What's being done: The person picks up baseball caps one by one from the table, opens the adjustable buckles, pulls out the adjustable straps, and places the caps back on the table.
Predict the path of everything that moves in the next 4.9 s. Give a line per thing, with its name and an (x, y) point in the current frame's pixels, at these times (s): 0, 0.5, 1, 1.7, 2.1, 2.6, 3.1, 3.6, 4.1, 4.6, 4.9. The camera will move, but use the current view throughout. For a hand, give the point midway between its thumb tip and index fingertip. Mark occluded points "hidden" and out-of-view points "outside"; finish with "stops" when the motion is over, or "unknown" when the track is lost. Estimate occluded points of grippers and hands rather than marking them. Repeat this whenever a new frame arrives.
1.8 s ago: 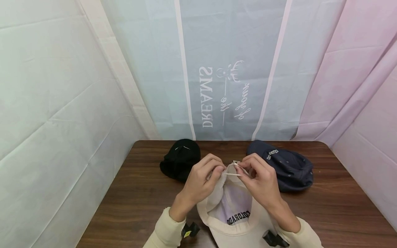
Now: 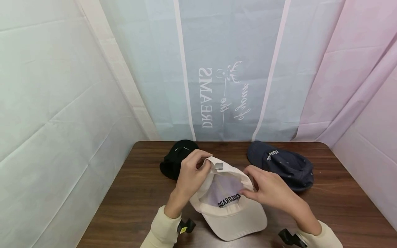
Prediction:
white Colorado baseball cap: (228, 198) (226, 187) (227, 160) (228, 163) (227, 166) (224, 164) stops
left hand: (213, 160) (209, 156) (209, 158) (215, 174) (217, 180) (219, 182) (225, 184) (225, 186) (229, 186) (234, 182) (241, 180)
right hand: (244, 188) (251, 189) (257, 172) (256, 164) (252, 165) (248, 163) (246, 165) (246, 167) (249, 167) (260, 167) (278, 166)

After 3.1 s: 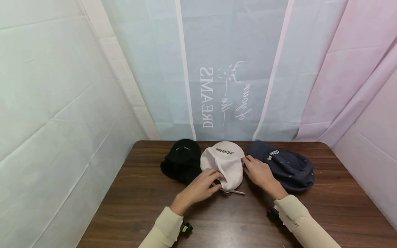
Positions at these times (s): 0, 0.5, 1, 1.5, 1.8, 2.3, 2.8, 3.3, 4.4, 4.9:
navy blue Colorado baseball cap: (285, 167) (285, 167) (285, 167) (285, 167) (285, 167) (285, 167) (281, 170) (273, 171) (270, 173) (266, 177)
left hand: (226, 185) (226, 186) (230, 186) (235, 182) (242, 180) (247, 178) (247, 179) (247, 180) (251, 177) (248, 175)
right hand: (247, 165) (246, 167) (250, 167) (261, 167) (279, 166) (309, 174) (302, 174) (289, 167) (276, 157) (271, 158)

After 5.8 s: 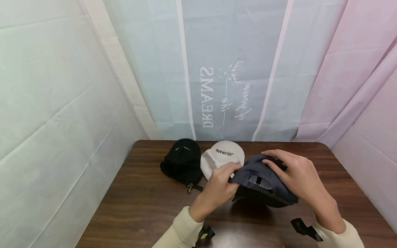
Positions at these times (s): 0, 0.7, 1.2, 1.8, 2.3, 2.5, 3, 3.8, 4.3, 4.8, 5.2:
navy blue Colorado baseball cap: (262, 181) (241, 185) (234, 186) (229, 186) (227, 189) (228, 192) (230, 195) stops
left hand: (250, 175) (232, 161) (221, 159) (214, 156) (216, 157) (220, 160) (238, 164) (235, 166) stops
right hand: (269, 160) (266, 163) (251, 177) (256, 170) (252, 166) (251, 165) (248, 167) (242, 165) (238, 168) (239, 170) (240, 172)

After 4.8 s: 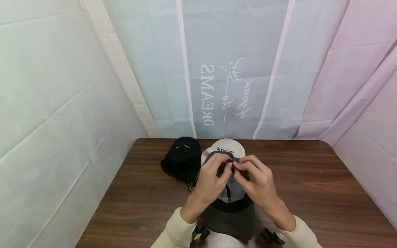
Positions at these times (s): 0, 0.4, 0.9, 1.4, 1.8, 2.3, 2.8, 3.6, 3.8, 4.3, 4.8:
left hand: (235, 164) (235, 164) (227, 160) (226, 160) (233, 166) (232, 164) (232, 168) (226, 163) (229, 163) (229, 166) (222, 164)

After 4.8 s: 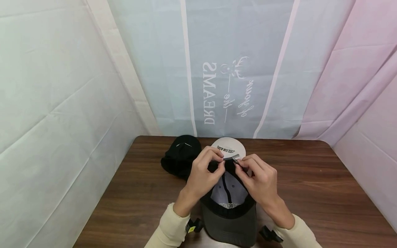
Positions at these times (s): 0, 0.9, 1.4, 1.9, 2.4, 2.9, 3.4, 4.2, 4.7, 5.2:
navy blue Colorado baseball cap: (230, 203) (229, 202) (230, 201) (230, 199) (229, 198) (229, 196) (241, 190) (259, 161) (264, 162) (264, 166)
left hand: (224, 163) (223, 161) (226, 162) (222, 159) (219, 156) (218, 155) (223, 156) (242, 166) (255, 176) (263, 187)
right hand: (243, 165) (246, 162) (247, 161) (246, 163) (245, 177) (255, 194) (269, 187) (297, 164) (299, 164) (294, 169)

